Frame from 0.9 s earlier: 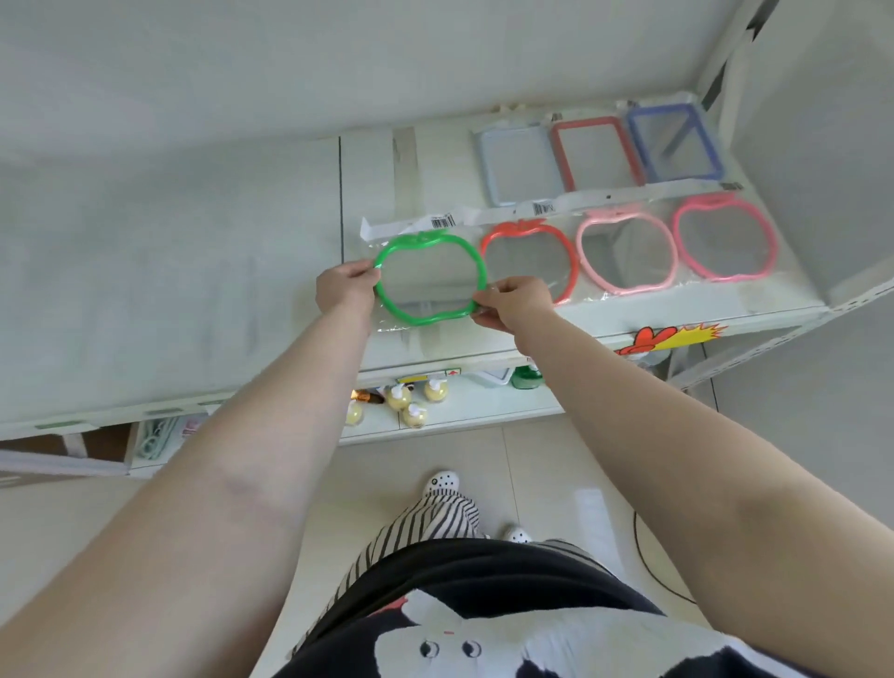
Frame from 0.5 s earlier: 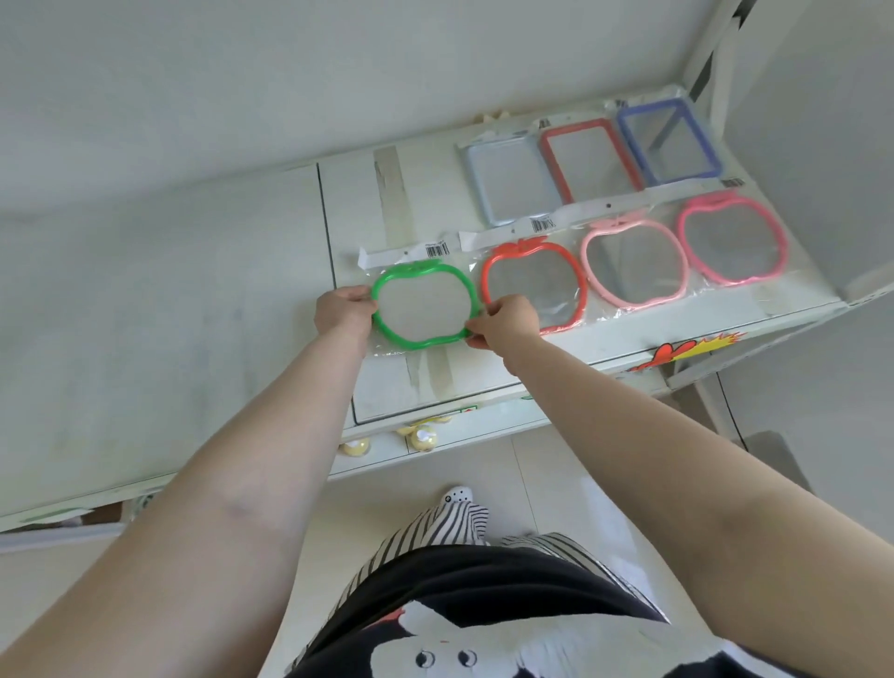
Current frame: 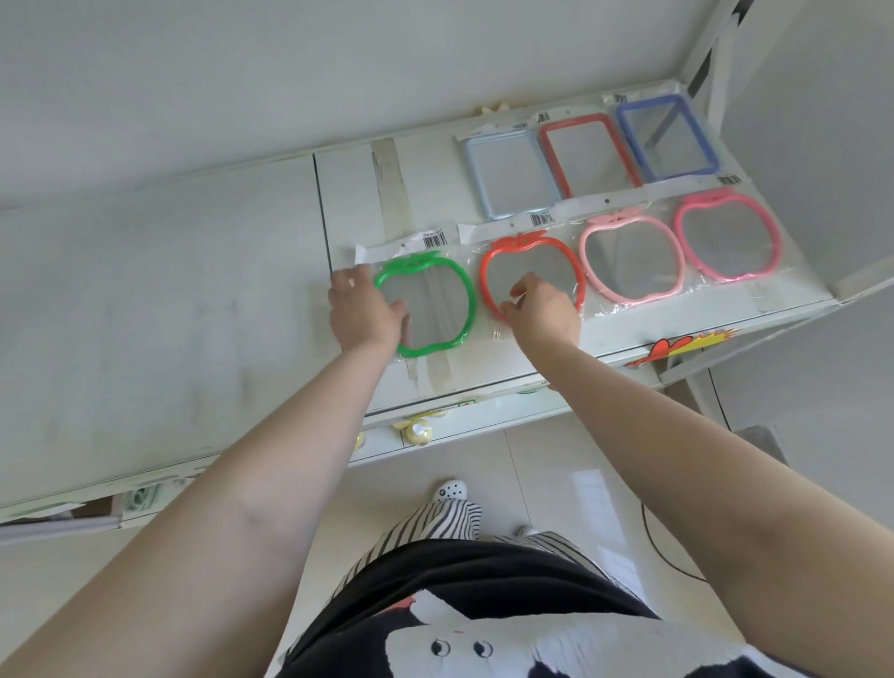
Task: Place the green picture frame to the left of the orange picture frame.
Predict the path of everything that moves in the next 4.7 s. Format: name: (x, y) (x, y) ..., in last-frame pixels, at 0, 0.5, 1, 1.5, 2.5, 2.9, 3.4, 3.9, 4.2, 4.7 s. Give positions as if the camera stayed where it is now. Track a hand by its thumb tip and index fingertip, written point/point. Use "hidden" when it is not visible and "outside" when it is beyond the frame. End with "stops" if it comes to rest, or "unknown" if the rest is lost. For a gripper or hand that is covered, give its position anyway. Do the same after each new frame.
left hand: (400, 300)/(367, 269) (471, 330)/(437, 273) (505, 308)/(476, 255) (591, 268)/(552, 236) (563, 213)/(533, 193) (540, 212)/(524, 193) (560, 200)/(543, 173) (565, 209)/(551, 185) (565, 212)/(551, 184) (559, 224)/(528, 203)
right hand: (510, 302)/(516, 292) (508, 316)/(522, 285) (554, 289)/(561, 260) (635, 270)/(646, 226) (610, 210)/(609, 174) (600, 206)/(596, 182) (639, 171)/(644, 147) (643, 181)/(644, 168) (645, 183)/(646, 164) (644, 224)/(658, 187)

